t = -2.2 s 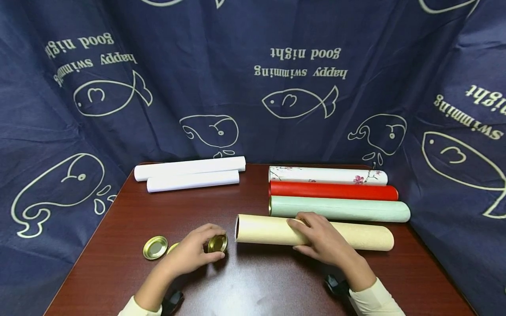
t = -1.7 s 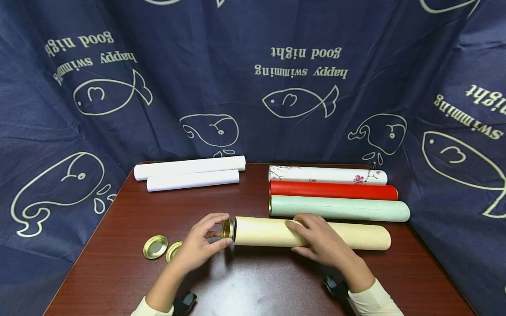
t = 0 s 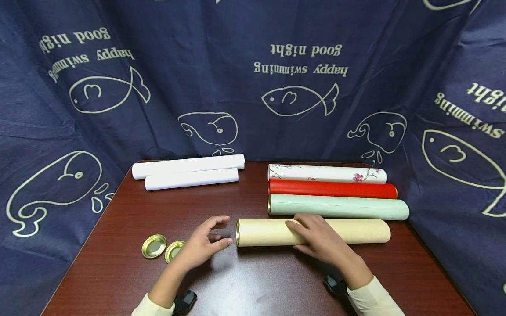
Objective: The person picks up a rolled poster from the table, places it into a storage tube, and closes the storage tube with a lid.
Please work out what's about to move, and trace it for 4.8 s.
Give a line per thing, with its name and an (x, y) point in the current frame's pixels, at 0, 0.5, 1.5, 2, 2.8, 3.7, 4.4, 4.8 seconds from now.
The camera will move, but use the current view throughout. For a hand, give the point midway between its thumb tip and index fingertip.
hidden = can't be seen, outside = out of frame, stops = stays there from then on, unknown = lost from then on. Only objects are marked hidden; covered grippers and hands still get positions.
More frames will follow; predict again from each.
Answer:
cream storage tube: (313, 232) (337, 228) (343, 224) stops
short white rolled poster: (191, 179) (191, 179) (191, 179) (191, 179) (191, 179) (193, 182) (189, 189) (188, 192)
gold metal lid: (238, 233) (261, 227) (269, 221) stops
left hand: (235, 230) (216, 227) (200, 224) (182, 214) (188, 186) (199, 180) (198, 189) (199, 193)
right hand: (295, 237) (316, 231) (324, 226) (330, 215) (321, 185) (316, 183) stops

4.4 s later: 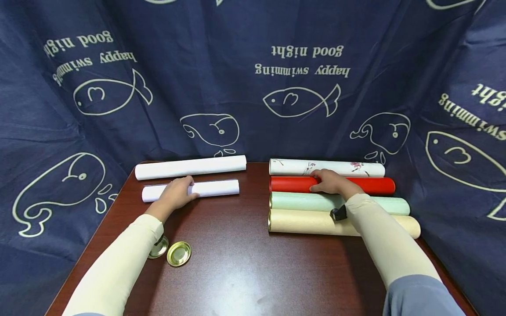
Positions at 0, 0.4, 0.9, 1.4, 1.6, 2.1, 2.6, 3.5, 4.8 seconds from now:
red storage tube: (332, 185) (332, 185) (331, 183) (323, 178) (319, 177) (323, 175) (345, 188) (356, 228) (337, 224)
short white rolled poster: (191, 190) (189, 194) (187, 198) (178, 198) (178, 199) (181, 201) (183, 207) (190, 216) (199, 223)
left hand: (199, 190) (201, 194) (198, 198) (191, 196) (191, 197) (193, 200) (192, 207) (200, 218) (212, 224)
right hand: (315, 183) (314, 184) (309, 182) (303, 178) (300, 177) (301, 176) (320, 189) (328, 226) (315, 226)

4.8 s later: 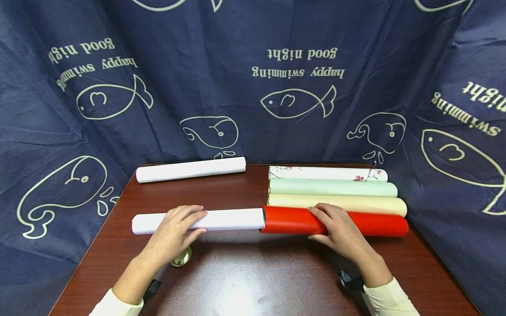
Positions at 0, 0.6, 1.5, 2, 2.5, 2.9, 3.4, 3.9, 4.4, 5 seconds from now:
red storage tube: (334, 222) (328, 222) (318, 223) (317, 223) stops
short white rolled poster: (198, 221) (206, 222) (226, 223) (228, 225) (225, 226) (226, 226) (230, 228) (235, 231) (230, 228) (236, 230)
left hand: (211, 223) (223, 224) (249, 227) (250, 231) (216, 227) (206, 228) (226, 231) (242, 235) (223, 228) (234, 233)
right hand: (313, 225) (307, 225) (297, 226) (296, 226) stops

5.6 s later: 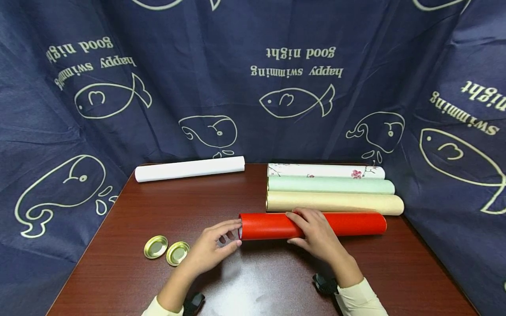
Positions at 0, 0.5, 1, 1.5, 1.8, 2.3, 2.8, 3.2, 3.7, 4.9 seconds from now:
gold metal lid: (178, 254) (178, 254) (179, 252) (179, 251) (181, 252) (190, 250) (220, 237) (234, 230) (237, 230) (249, 223)
left hand: (247, 236) (240, 238) (209, 235) (194, 249) (191, 254) (202, 251) (228, 238) (241, 233) (244, 232) (223, 224)

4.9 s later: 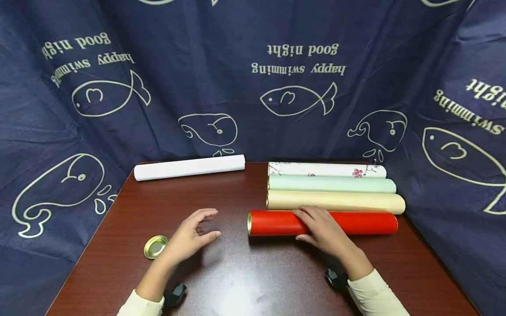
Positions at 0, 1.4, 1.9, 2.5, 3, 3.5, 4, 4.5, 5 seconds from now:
cream storage tube: (336, 202) (331, 186) (327, 184) stops
red storage tube: (323, 223) (339, 205) stops
mint green storage tube: (332, 183) (327, 172) stops
white floral storage tube: (327, 169) (323, 159) (322, 157) (322, 157) (322, 157) (318, 158) (306, 159) (289, 159) (274, 160)
long white rolled poster: (190, 168) (190, 168) (190, 168) (190, 168) (190, 167) (189, 174) (187, 184) (183, 194) (177, 198)
gold metal lid: (267, 200) (267, 187) stops
gold metal lid: (250, 223) (269, 206) (270, 202) stops
left hand: (224, 224) (180, 228) (178, 225) (182, 191) (197, 170) (197, 170) (193, 184) (188, 194) (186, 200)
right hand: (299, 225) (313, 207) (314, 203) (330, 180) (322, 159) (306, 156) (292, 155) (269, 156) (255, 162)

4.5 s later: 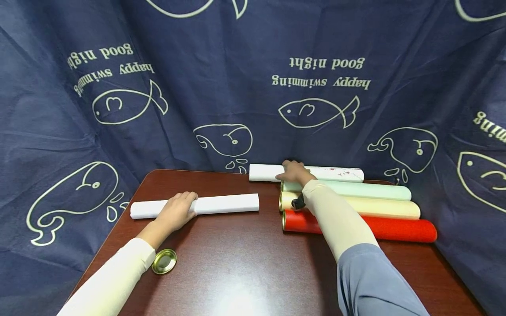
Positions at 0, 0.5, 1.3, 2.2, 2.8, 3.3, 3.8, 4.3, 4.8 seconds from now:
white floral storage tube: (306, 174) (290, 174) (268, 165) (346, 197) (375, 237) (364, 244) (352, 245) (347, 247) (343, 248)
long white rolled poster: (195, 206) (189, 212) (182, 220) (184, 223) (182, 231) (189, 239) (201, 242) (212, 247) (228, 247)
left hand: (200, 206) (198, 212) (189, 219) (191, 222) (188, 230) (198, 237) (211, 241) (227, 246) (245, 248)
right hand: (285, 170) (269, 174) (251, 164) (318, 195) (345, 233) (334, 242) (325, 244) (319, 247) (314, 248)

